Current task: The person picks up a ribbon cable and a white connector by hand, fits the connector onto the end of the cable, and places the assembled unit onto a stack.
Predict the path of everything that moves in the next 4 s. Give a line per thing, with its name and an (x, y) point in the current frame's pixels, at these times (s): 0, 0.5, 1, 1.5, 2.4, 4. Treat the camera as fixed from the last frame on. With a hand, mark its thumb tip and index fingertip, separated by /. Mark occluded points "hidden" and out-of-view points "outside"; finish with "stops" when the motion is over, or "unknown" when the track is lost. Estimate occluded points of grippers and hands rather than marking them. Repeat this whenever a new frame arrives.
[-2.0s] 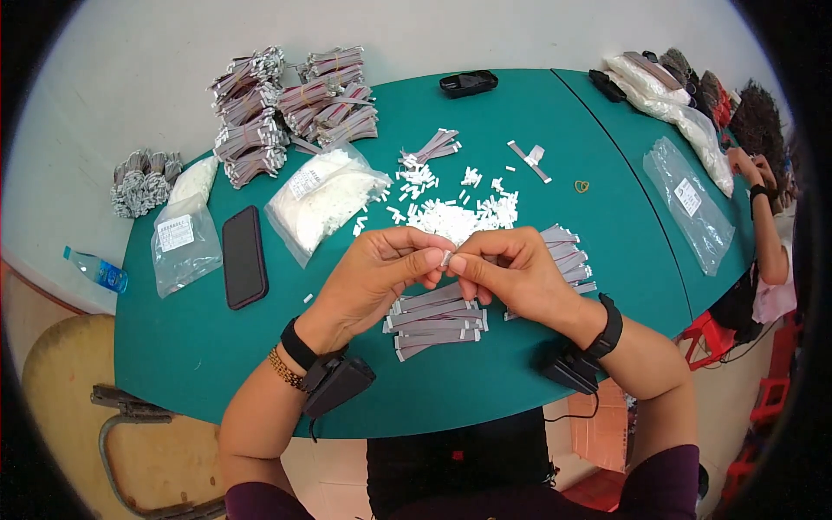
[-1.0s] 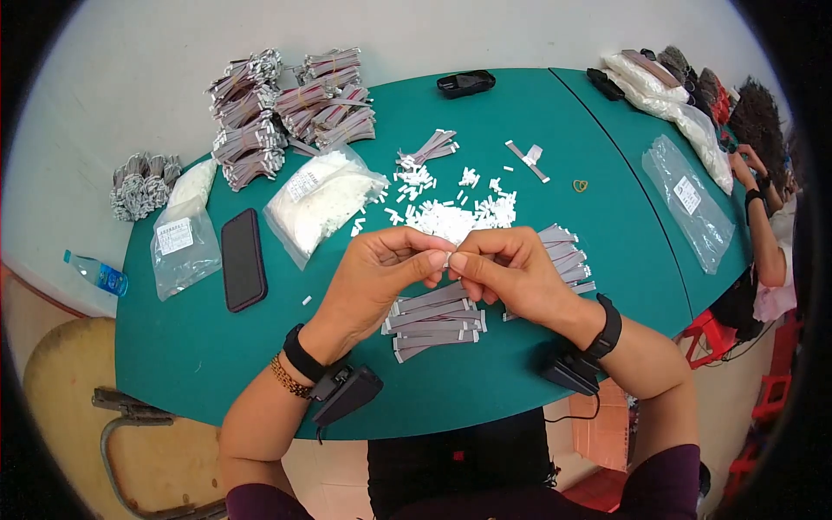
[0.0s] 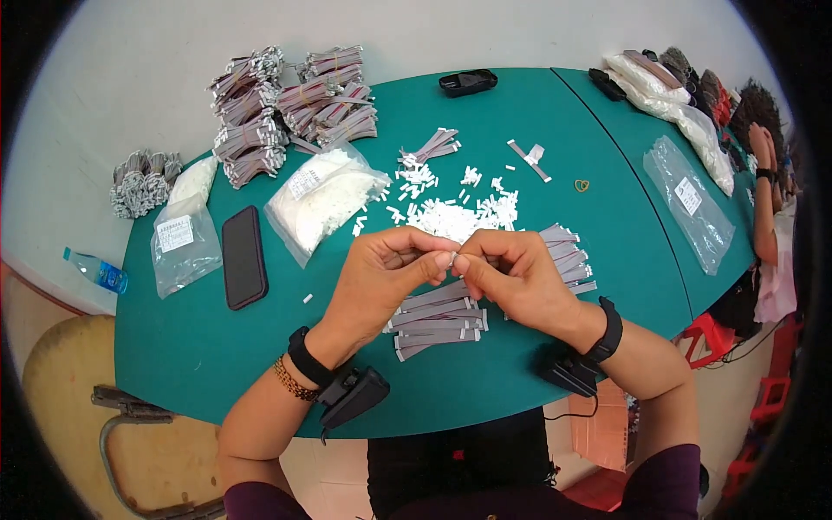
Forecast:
grey ribbon cable: (462, 277) (463, 274) (464, 275) (463, 278) (450, 226) (472, 280)
small white connector: (452, 260) (453, 256) (451, 250) (449, 260) (423, 229) hidden
left hand: (446, 259)/(454, 248) (446, 256)/(453, 245) (443, 240)/(453, 240) (447, 250)/(435, 269) (428, 232)/(423, 242) (447, 245)/(449, 239)
right hand: (459, 264)/(464, 280) (458, 260)/(462, 280) (461, 253)/(462, 272) (454, 268)/(455, 288) (477, 223)/(480, 234) (454, 258)/(446, 275)

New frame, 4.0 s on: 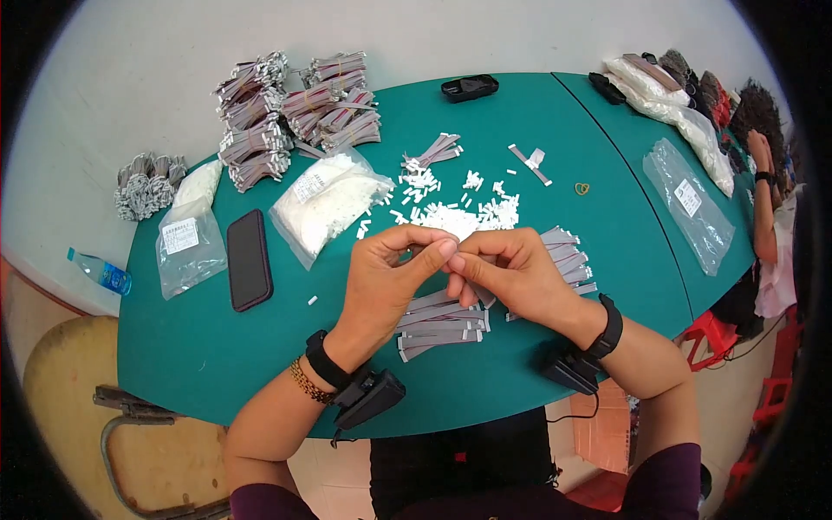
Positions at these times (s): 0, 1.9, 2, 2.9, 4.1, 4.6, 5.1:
grey ribbon cable: (473, 281) (469, 259) (469, 259) (462, 258) stops
small white connector: hidden (414, 244) (418, 242) (439, 241) (443, 250) stops
left hand: (449, 247)/(451, 241) (413, 249)/(410, 240) (417, 249)/(413, 240) (433, 243)/(440, 235) (432, 246)/(446, 243) stops
right hand: (455, 260)/(448, 277) (465, 241)/(460, 252) (464, 241)/(460, 253) (462, 248)/(459, 260) (457, 263)/(455, 277) stops

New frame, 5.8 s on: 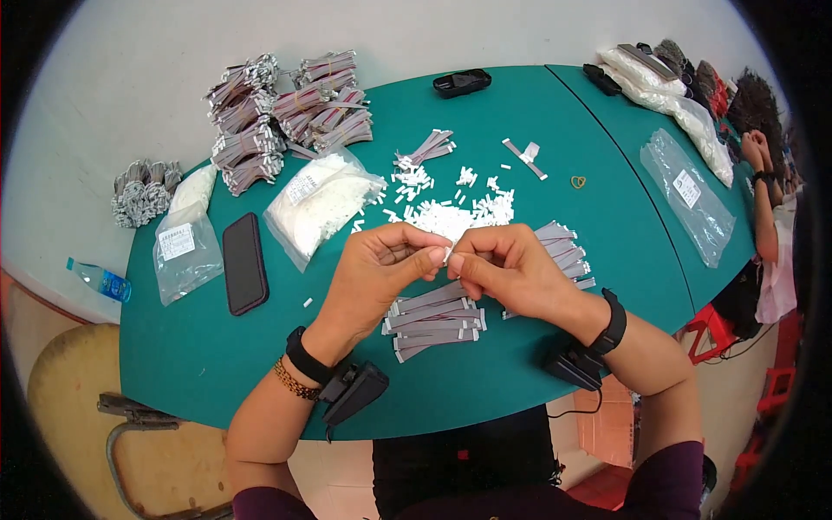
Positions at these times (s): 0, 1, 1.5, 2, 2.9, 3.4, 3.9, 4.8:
grey ribbon cable: hidden hidden hidden hidden hidden (532, 255) (531, 251) (465, 279)
left hand: (440, 256)/(444, 245) (439, 247)/(427, 269) (444, 254)/(436, 281) (442, 241)/(434, 268) (398, 243)/(391, 239) (397, 252)/(392, 236) (414, 238)/(417, 237) (441, 249)/(440, 241)
right hand: (451, 261)/(457, 282) (452, 263)/(457, 286) (449, 270)/(454, 291) (451, 260)/(454, 281) (495, 235)/(499, 238) (539, 251)/(538, 250) (539, 247)/(541, 243) (451, 255)/(445, 264)

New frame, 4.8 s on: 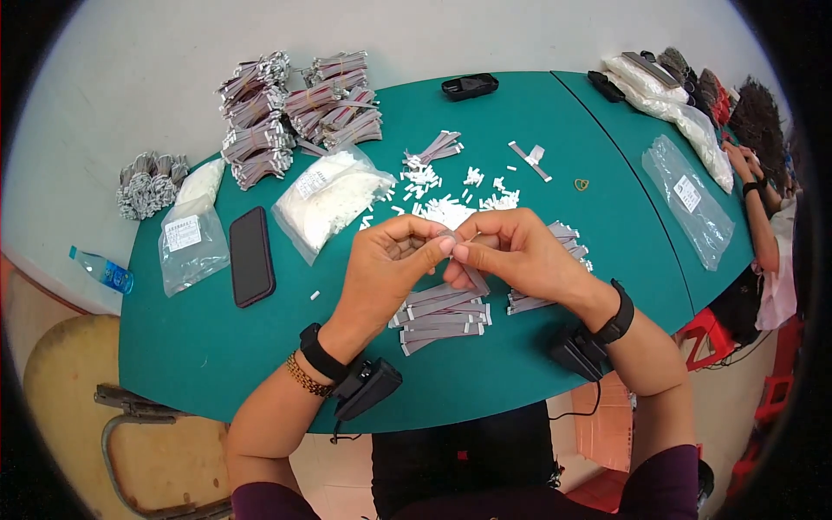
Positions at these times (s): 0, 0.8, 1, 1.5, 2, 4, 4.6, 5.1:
grey ribbon cable: (472, 273) (470, 269) (469, 268) (468, 264) (467, 262) (459, 254) stops

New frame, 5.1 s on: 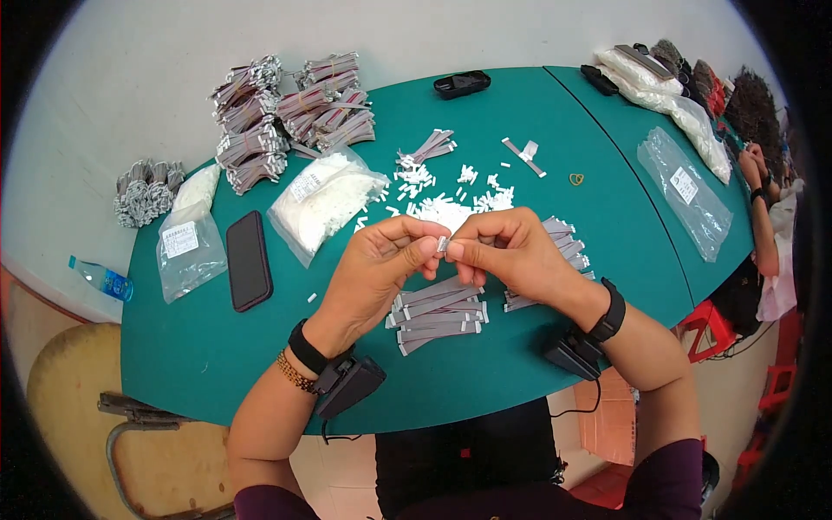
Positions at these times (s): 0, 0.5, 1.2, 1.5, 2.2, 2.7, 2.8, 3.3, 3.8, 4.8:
grey ribbon cable: (454, 255) (454, 256) (455, 256) (458, 259) (457, 258) (459, 272) (459, 274) (453, 263) (467, 220) (462, 270)
left hand: (433, 242)/(446, 233) (434, 242)/(445, 234) (435, 244)/(444, 235) (440, 249)/(446, 236) (428, 230)/(438, 247) (441, 245)/(426, 271) (443, 247)/(430, 273) (435, 230)/(431, 254) (447, 250)/(441, 259) (439, 233)/(443, 231)
right hand: (453, 250)/(449, 263) (455, 250)/(450, 263) (453, 251)/(452, 265) (454, 252)/(454, 268) (454, 245)/(454, 262) (449, 260)/(452, 279) (449, 261)/(453, 280) (447, 255)/(450, 274) (478, 198)/(478, 209) (452, 243)/(446, 253)

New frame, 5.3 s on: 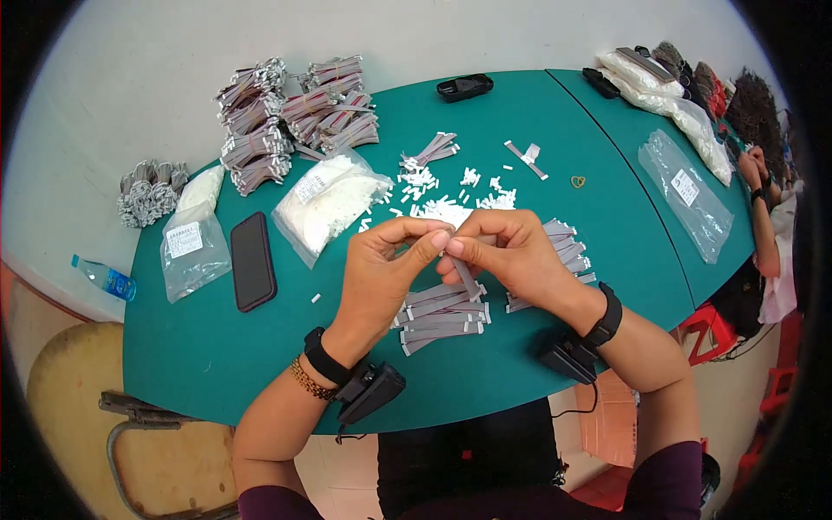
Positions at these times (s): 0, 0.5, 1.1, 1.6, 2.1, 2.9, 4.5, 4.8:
grey ribbon cable: (464, 270) (463, 266) (461, 264) (462, 252) (461, 253) (462, 245) (455, 250) (455, 250)
small white connector: hidden hidden hidden hidden (419, 242) (444, 241) stops
left hand: (443, 235)/(447, 231) (441, 235)/(444, 230) (440, 233)/(443, 237) (416, 225)/(410, 223) (413, 246)/(410, 238) (446, 247)/(446, 233) (435, 237)/(448, 229) (435, 237)/(448, 231)

